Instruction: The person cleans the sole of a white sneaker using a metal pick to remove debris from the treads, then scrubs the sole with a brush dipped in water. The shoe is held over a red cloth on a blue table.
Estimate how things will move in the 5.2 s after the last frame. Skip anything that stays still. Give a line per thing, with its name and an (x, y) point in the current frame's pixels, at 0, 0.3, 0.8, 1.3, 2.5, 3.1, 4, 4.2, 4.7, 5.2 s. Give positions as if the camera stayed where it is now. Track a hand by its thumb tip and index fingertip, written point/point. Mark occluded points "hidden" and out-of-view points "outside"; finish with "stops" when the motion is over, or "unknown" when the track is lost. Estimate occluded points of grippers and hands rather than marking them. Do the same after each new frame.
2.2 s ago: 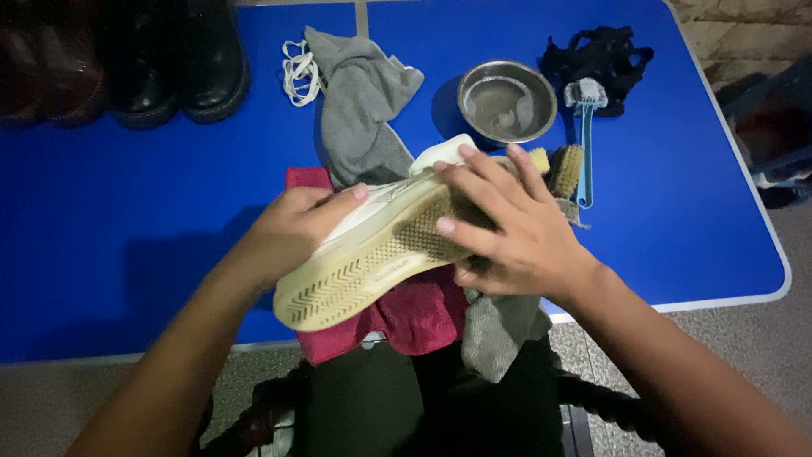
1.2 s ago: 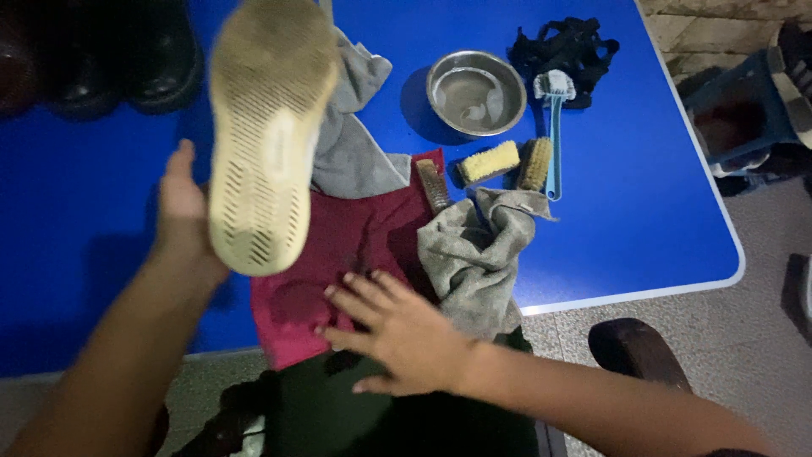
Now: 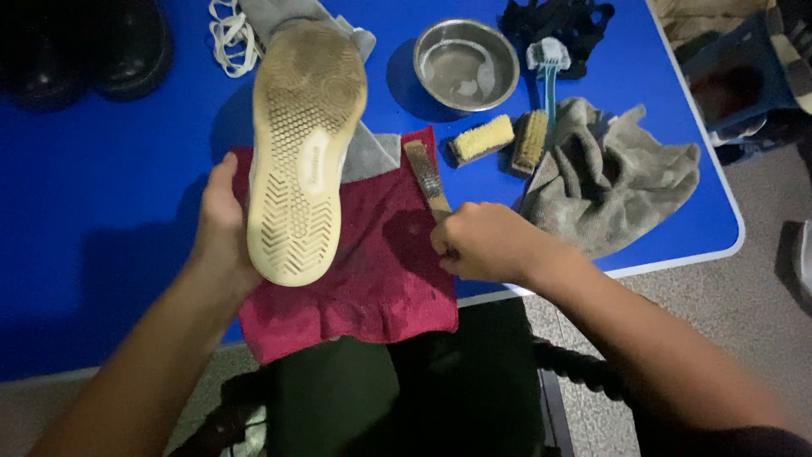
white sneaker: (304, 152) (319, 165) (323, 172) (345, 190) (345, 192) (349, 190) (359, 206) (360, 210) stops
wooden-handled wire brush: (435, 197) (441, 192) (449, 182) (436, 189) stops
thin metal pick: hidden hidden (448, 210) (482, 174) (504, 58) (468, 98) (375, 203) (381, 209) (373, 218) (377, 224)
left hand: (243, 148)/(290, 151) (254, 147)/(291, 157) (264, 154)/(291, 175) (295, 170)/(339, 190) (303, 178)/(336, 191) (307, 184)/(335, 205) (326, 185)/(353, 218) (325, 187)/(344, 227) (326, 185)/(342, 231) (330, 187)/(344, 235)
right hand: (447, 260)/(449, 257) (475, 235)/(478, 232) (473, 214)/(480, 216) (480, 178)/(464, 170) (517, 50)/(516, 60) (468, 35)/(466, 42) (373, 208)/(365, 208) (370, 223)/(364, 210) (364, 229)/(356, 222) (368, 232)/(360, 225)

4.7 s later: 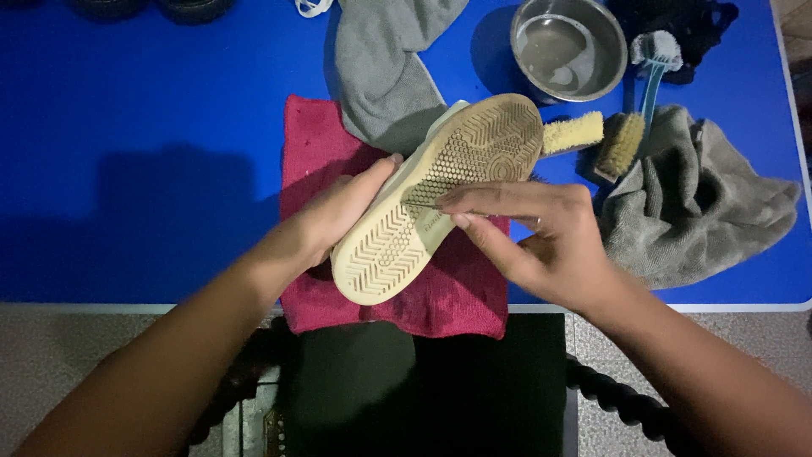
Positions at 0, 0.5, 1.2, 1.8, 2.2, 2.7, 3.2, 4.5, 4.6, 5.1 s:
thin metal pick: (469, 211) (472, 218) (465, 216) (481, 222) (477, 211) (481, 213) (486, 217) (476, 230) (481, 220) (485, 218)

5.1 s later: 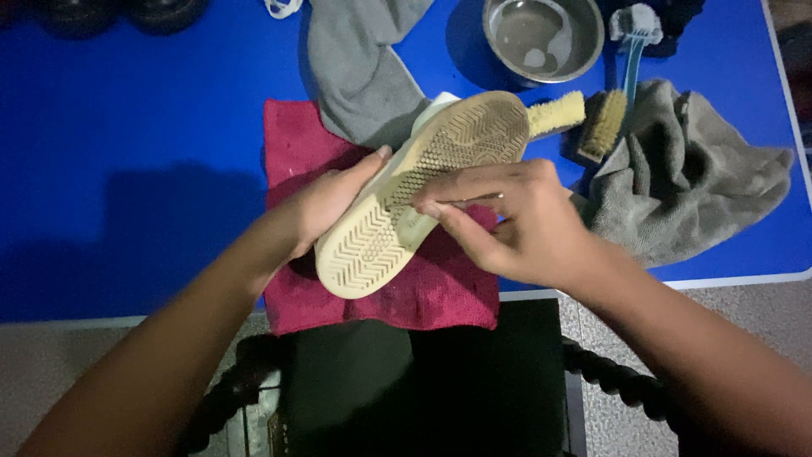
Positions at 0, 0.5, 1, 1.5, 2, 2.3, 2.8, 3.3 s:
white sneaker: (414, 189) (409, 186) (411, 186) (408, 184) (377, 149) (331, 109) (347, 113) (381, 123)
wooden-handled wire brush: (568, 196) (568, 196) (568, 196) (568, 196) (532, 181) (557, 131) (535, 175) (535, 175)
thin metal pick: (454, 202) (455, 202) (464, 192) (543, 197) (505, 218) stops
yellow-bristled block scrub brush: (554, 114) (554, 114) (554, 114) (554, 114) (554, 114) (554, 114) (555, 109) (583, 89)
left hand: (386, 154)/(393, 207) (378, 147)/(395, 198) (380, 149)/(393, 204) (384, 150)/(397, 200) (356, 106)/(405, 142) (297, 79)/(340, 97) (301, 89)/(355, 102) (327, 101)/(361, 120)
right hand: (433, 208)/(421, 207) (435, 214)/(414, 211) (439, 208)/(430, 205) (528, 211)/(534, 213) (532, 200)/(533, 172) (557, 156)/(560, 142) (556, 116)/(598, 84) (541, 133)/(624, 48)

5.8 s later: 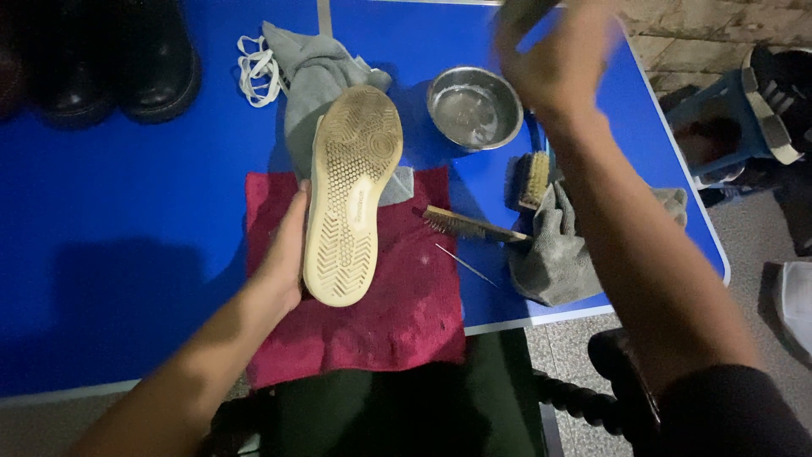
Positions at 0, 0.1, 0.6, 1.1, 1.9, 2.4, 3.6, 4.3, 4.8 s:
white sneaker: (349, 194) (355, 191) (366, 212) (367, 220) (373, 239) (354, 245) (347, 282) stops
yellow-bristled block scrub brush: (523, 23) (496, 61) (501, 80) (382, 225) (417, 183) (401, 227) (398, 211) (386, 211) (381, 227)
left hand: (308, 184)/(345, 189) (307, 183)/(345, 190) (325, 187)/(350, 220) (344, 198)/(358, 242) (348, 217)/(359, 265) (342, 187)/(362, 231) (355, 189)/(353, 223) stops
right hand: (475, 104)/(514, 7) (480, 99)/(519, 33) (466, 124)/(523, 80) (369, 259)/(417, 210) (399, 238)/(444, 196) (391, 286)/(425, 213) (376, 268)/(418, 218) (371, 257)/(416, 214) (366, 264)/(410, 222)

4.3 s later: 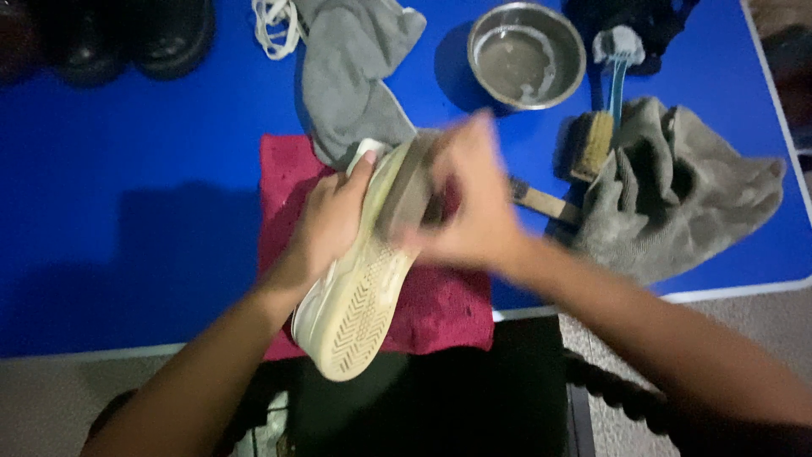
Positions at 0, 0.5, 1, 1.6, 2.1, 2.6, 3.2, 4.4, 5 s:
white sneaker: (362, 256) (360, 256) (360, 257) (363, 254) (363, 255) (361, 259) (379, 258) stops
yellow-bristled block scrub brush: (406, 188) (400, 206) (398, 215) (411, 180) (408, 185) (400, 233) (441, 148) (423, 186) (454, 147)
left hand: (369, 157)/(369, 190) (370, 155)/(371, 189) (368, 155)/(364, 191) (370, 153)/(366, 189) (371, 153)/(368, 190) (370, 152)/(369, 189) (383, 160)/(360, 190) (390, 167)/(362, 199) (380, 161)/(359, 190)
right hand: (389, 239)/(443, 190) (384, 246)/(436, 198) (384, 263)/(437, 208) (386, 249)/(441, 200) (389, 248)/(444, 200) (384, 301)/(431, 247) (417, 212)/(471, 169) (407, 238)/(463, 197) (421, 200)/(477, 172)

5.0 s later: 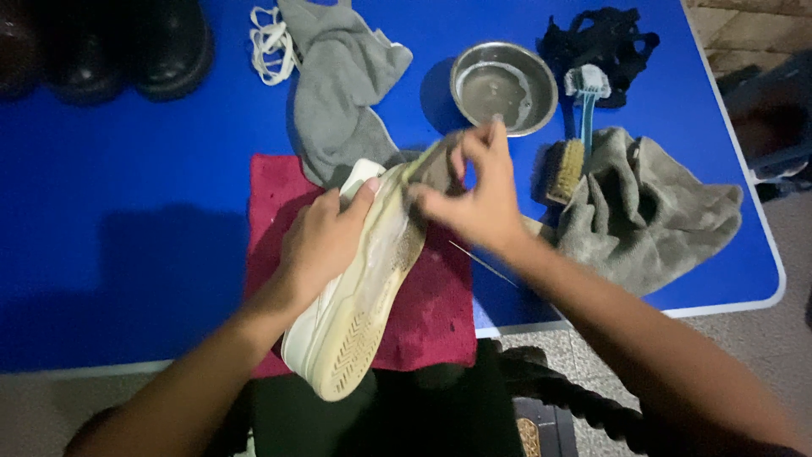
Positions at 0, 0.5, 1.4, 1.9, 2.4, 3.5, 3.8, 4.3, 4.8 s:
white sneaker: (364, 277) (361, 270) (353, 279) (346, 272) (353, 278) (347, 277) (344, 277) (354, 268) (349, 276)
yellow-bristled block scrub brush: (435, 168) (431, 160) (398, 237) (388, 236) (414, 203) (394, 238) (385, 257) (333, 360) (374, 284)
right hand: (405, 217)/(456, 191) (409, 211)/(459, 186) (389, 275)/(439, 237) (367, 300)/(420, 257) (380, 270)/(428, 226) (363, 311)/(382, 246) (348, 345)/(374, 278) (321, 400)/(336, 302) (357, 333)/(414, 289)

